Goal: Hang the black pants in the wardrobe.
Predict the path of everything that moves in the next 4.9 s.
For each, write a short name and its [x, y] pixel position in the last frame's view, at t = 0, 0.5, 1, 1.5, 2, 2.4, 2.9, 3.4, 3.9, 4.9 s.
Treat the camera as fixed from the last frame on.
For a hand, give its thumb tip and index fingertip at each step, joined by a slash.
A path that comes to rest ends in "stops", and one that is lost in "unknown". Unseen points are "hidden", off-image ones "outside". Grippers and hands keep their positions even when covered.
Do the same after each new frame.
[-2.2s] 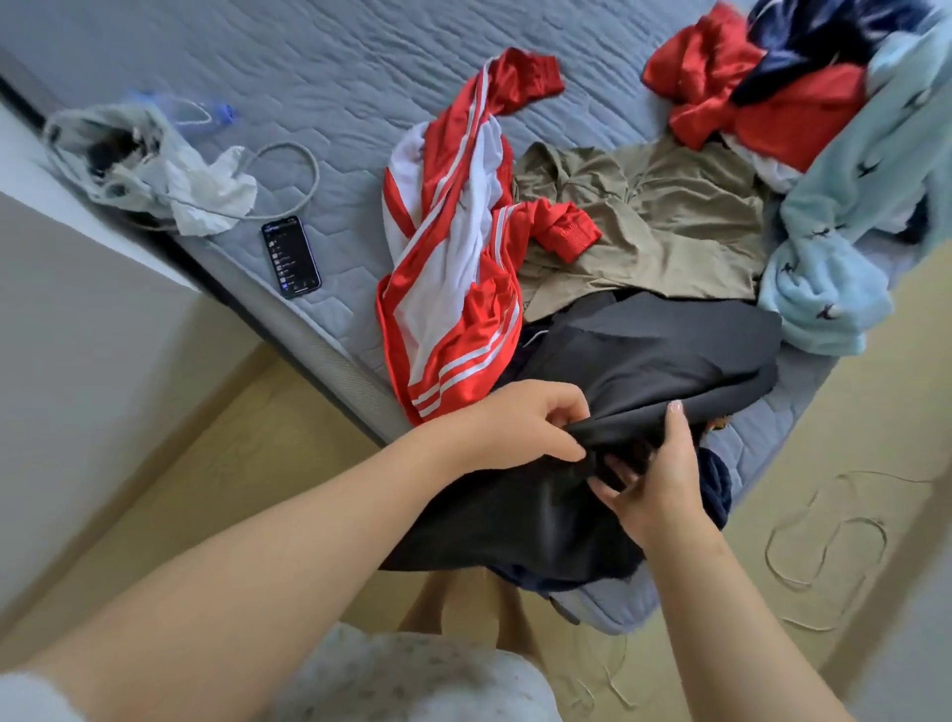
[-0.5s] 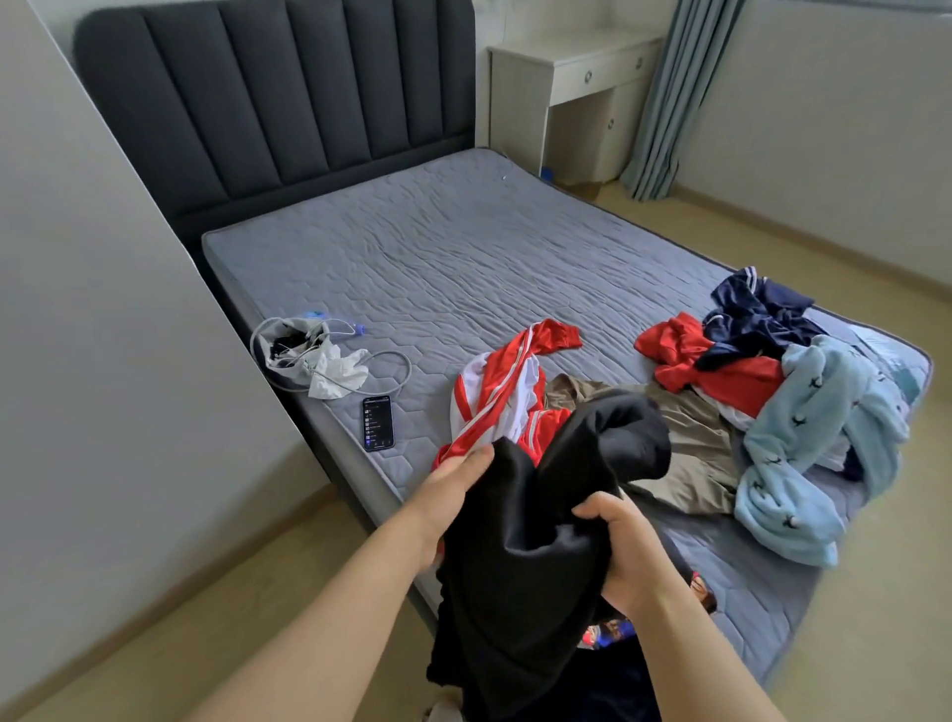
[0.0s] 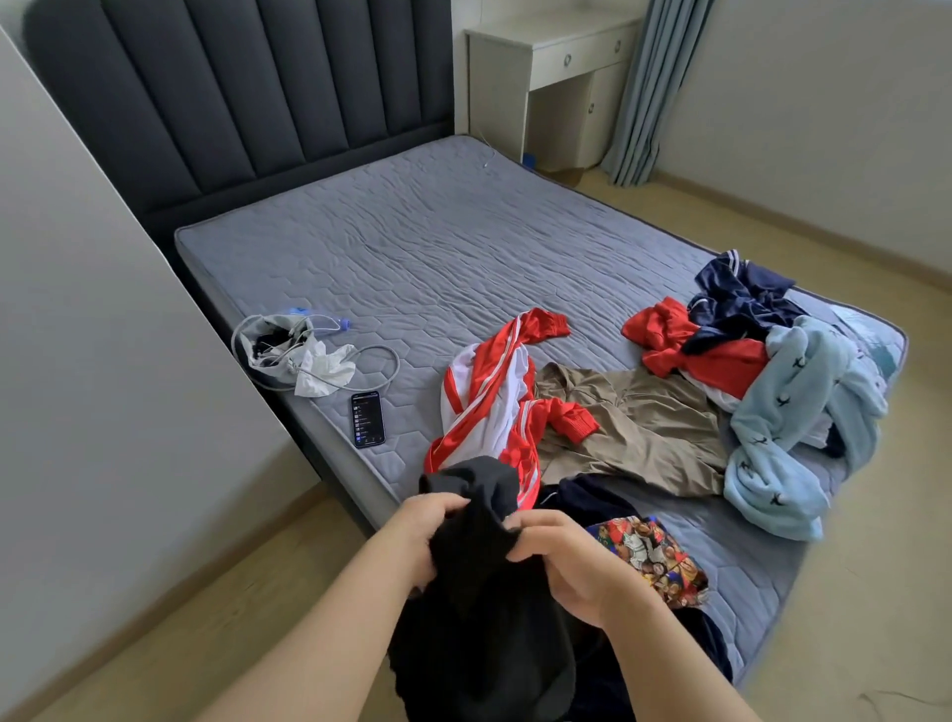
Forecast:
black top with colorful patterned sleeves: [483, 603] [464, 511] [516, 524] [409, 427] [461, 475] [467, 512] [370, 622] outside hidden hidden
left hand: [477, 511]/[488, 523] [422, 365]/[449, 364] [488, 491]/[488, 470] [454, 375]/[476, 360] [414, 428]/[367, 380] [409, 464]/[424, 462] [181, 648]/[192, 641] unknown
right hand: [498, 560]/[491, 553] [514, 498]/[501, 499] [570, 395]/[548, 390] [430, 503]/[458, 460] [511, 432]/[501, 429] [458, 517]/[466, 503] [340, 628]/[351, 596] outside unknown

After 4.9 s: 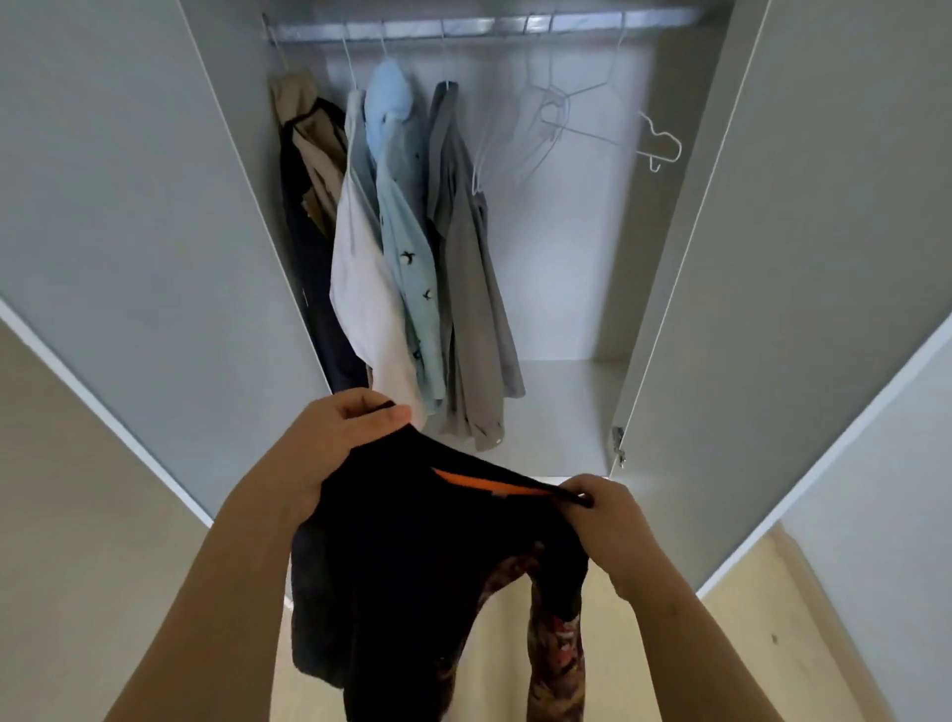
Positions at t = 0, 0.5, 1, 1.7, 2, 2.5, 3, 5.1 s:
black top with colorful patterned sleeves: [431, 558] [402, 365] [425, 286] [420, 184] [434, 185] [440, 175] [426, 188] [394, 373]
white wire hanger: [503, 127] [503, 127] [503, 127] [503, 127] [503, 127] [507, 145] [483, 123] [476, 341]
left hand: [413, 403]/[407, 420] [362, 308]/[346, 307] [368, 235]/[379, 222] [374, 109]/[381, 108] [390, 98]/[376, 93] [398, 98]/[409, 94] [388, 108]/[396, 106] [358, 245]/[355, 252]
right hand: [561, 498]/[546, 501] [466, 274]/[466, 296] [489, 215]/[482, 231] [461, 123]/[456, 121] [477, 146]/[475, 152] [511, 130]/[517, 122] [489, 122]/[485, 122] [495, 298]/[502, 320]

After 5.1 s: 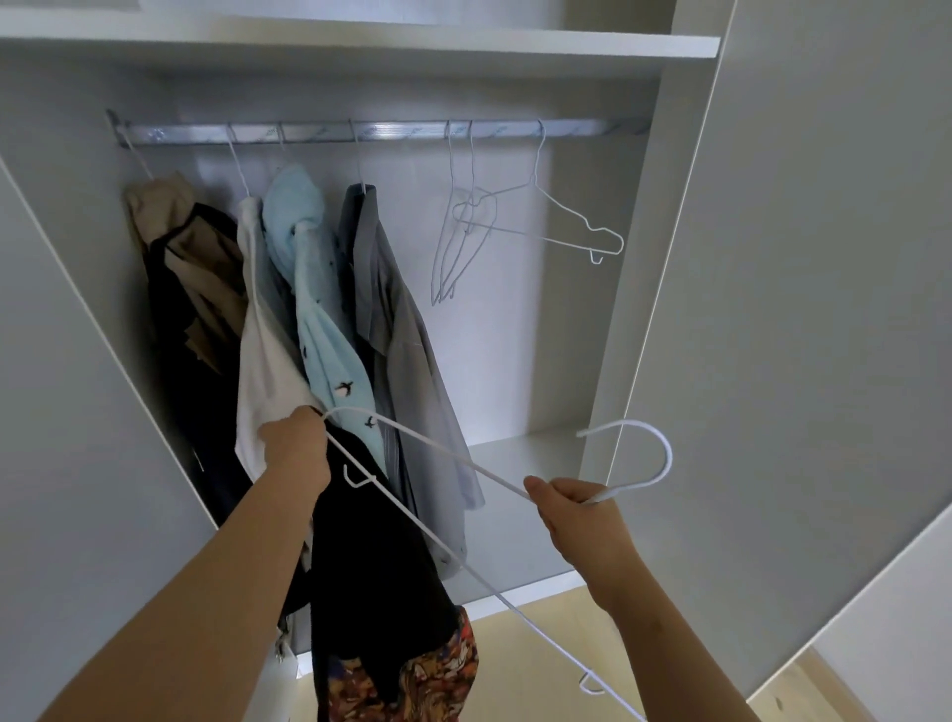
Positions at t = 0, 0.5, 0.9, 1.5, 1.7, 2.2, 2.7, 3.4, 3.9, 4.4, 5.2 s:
black top with colorful patterned sleeves: [379, 588] [378, 574] [384, 570] [363, 522] [372, 539] [356, 538] [353, 535] [352, 503] [367, 502] [347, 531] [338, 541]
white wire hanger: [498, 529] [495, 503] [456, 504] [452, 500] [461, 494] [460, 407] [451, 368] [429, 364] [390, 351] [321, 385] [323, 408]
left hand: [302, 414]/[292, 418] [355, 383]/[355, 388] [388, 410]/[396, 399] [452, 401]/[440, 430] [453, 411]/[448, 385] [402, 377]/[403, 385] [375, 350]/[381, 347] [352, 339]/[353, 332] [311, 348]/[321, 342] [344, 358]/[334, 365] [355, 376]/[312, 410]
right hand: [525, 477]/[557, 520] [527, 462]/[555, 495] [472, 457]/[480, 489] [451, 443]/[472, 472] [487, 441]/[486, 468] [502, 373]/[503, 366] [410, 457]/[405, 438] [503, 500]/[510, 510] [550, 453]/[625, 404] [527, 461]/[540, 455] [504, 464]/[489, 455]

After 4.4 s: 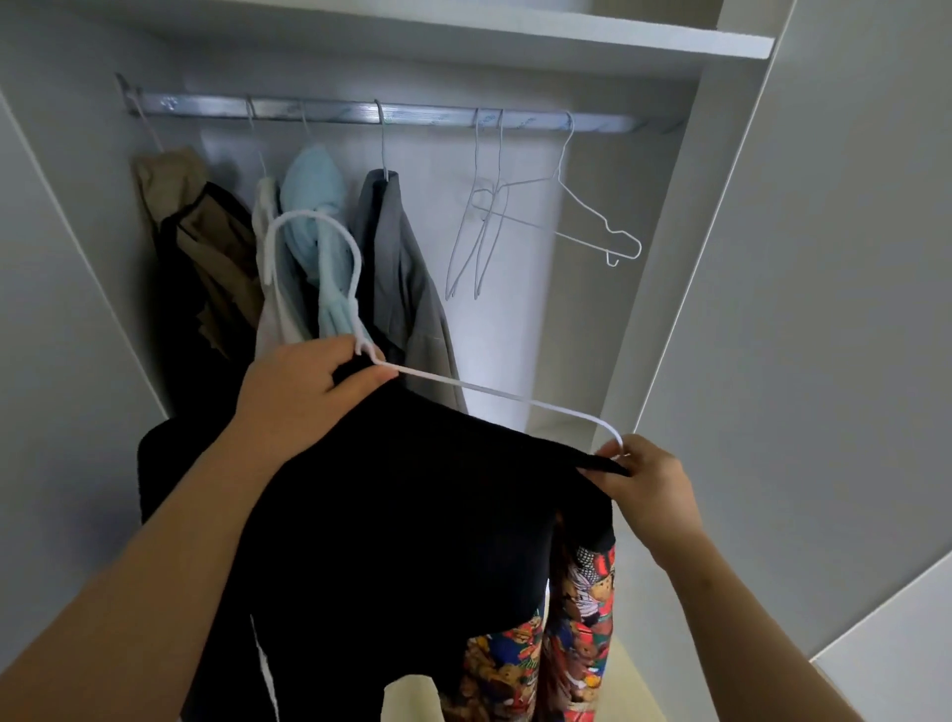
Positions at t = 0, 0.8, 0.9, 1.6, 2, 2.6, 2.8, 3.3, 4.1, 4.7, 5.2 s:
black top with colorful patterned sleeves: [402, 543] [394, 554] [404, 567] [460, 581] [469, 589] [460, 539] [468, 548] [455, 576] [606, 621] [664, 545] [515, 400]
white wire hanger: [387, 387] [394, 413] [422, 418] [522, 437] [502, 428] [487, 380] [488, 388] [467, 416] [651, 474] [646, 441] [523, 334]
gray collared shirt: [408, 298] [408, 298] [408, 298] [408, 298] [408, 298] [408, 298] [408, 298] [408, 298] [408, 298] [408, 298] [441, 264]
left hand: [408, 358]/[389, 364] [415, 377]/[367, 412] [442, 393]/[398, 422] [431, 437]/[412, 439] [447, 411]/[424, 440] [441, 379]/[417, 392] [450, 397]/[432, 406] [418, 417]/[411, 409] [585, 465]/[574, 469] [537, 405]/[540, 414] [434, 270]/[440, 259]
right hand: [579, 469]/[594, 463] [558, 472]/[548, 463] [519, 471]/[509, 465] [564, 438]/[583, 456] [569, 448]/[582, 445] [640, 485]/[681, 429] [683, 473]/[692, 445] [723, 477]/[688, 449] [646, 482]/[701, 522] [647, 458]/[660, 482] [524, 346]/[525, 356]

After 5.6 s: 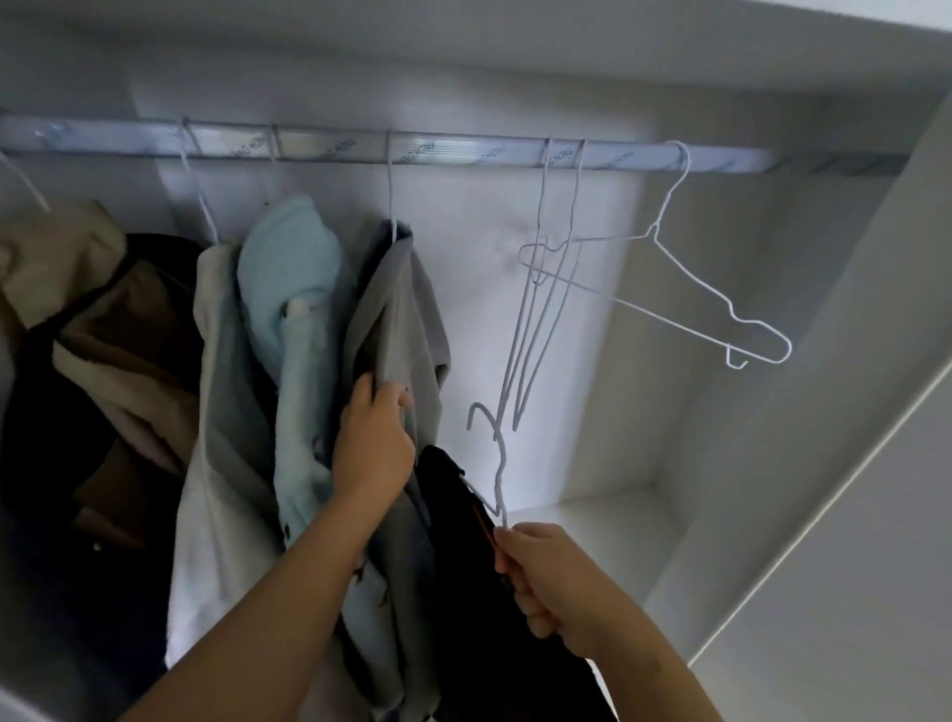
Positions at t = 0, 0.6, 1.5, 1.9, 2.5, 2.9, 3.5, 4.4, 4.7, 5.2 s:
black top with colorful patterned sleeves: [491, 625] [517, 567] [522, 569] [491, 603] [426, 547] [473, 460] [472, 382] [438, 443] [451, 500] [519, 568]
white wire hanger: [498, 506] [542, 445] [551, 475] [518, 505] [438, 371] [511, 277] [462, 200] [445, 256] stops
gray collared shirt: [399, 447] [423, 443] [419, 439] [406, 450] [380, 420] [384, 413] [377, 398] [376, 438] [383, 459] [434, 508]
left hand: [386, 425]/[402, 404] [412, 384]/[420, 377] [420, 373]/[431, 359] [389, 375]/[407, 360] [379, 371]/[391, 365] [407, 317]/[408, 298] [400, 290]/[407, 268] [388, 365]/[382, 320] [409, 451]/[390, 399] outside
right hand: [500, 530]/[502, 565] [536, 489]/[547, 482] [534, 500]/[547, 521] [497, 537]/[516, 559] [417, 412]/[431, 406] [493, 309]/[482, 303] [455, 228]/[448, 221] [450, 381]/[452, 353] [435, 452]/[458, 417] outside

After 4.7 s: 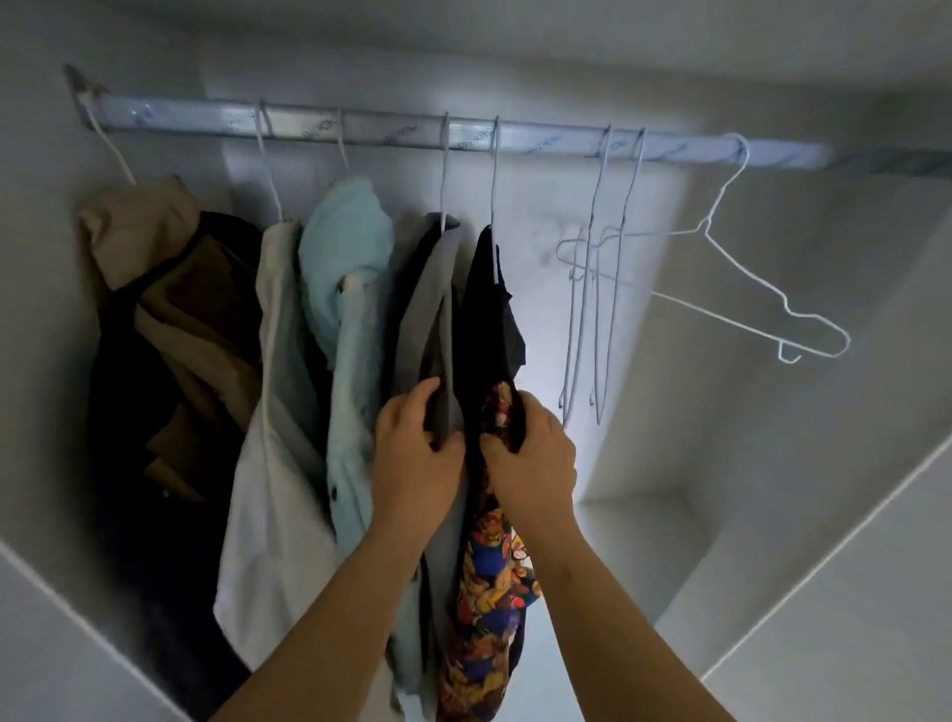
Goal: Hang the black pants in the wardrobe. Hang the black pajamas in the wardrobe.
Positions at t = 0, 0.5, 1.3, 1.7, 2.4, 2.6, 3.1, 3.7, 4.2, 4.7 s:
black top with colorful patterned sleeves: [494, 476] [558, 548] [558, 548] hidden hidden hidden hidden hidden hidden hidden
gray collared shirt: [431, 432] [480, 481] [480, 481] hidden hidden hidden hidden hidden hidden hidden
left hand: [454, 428]/[437, 377] outside unknown
right hand: [481, 429]/[501, 399] outside unknown

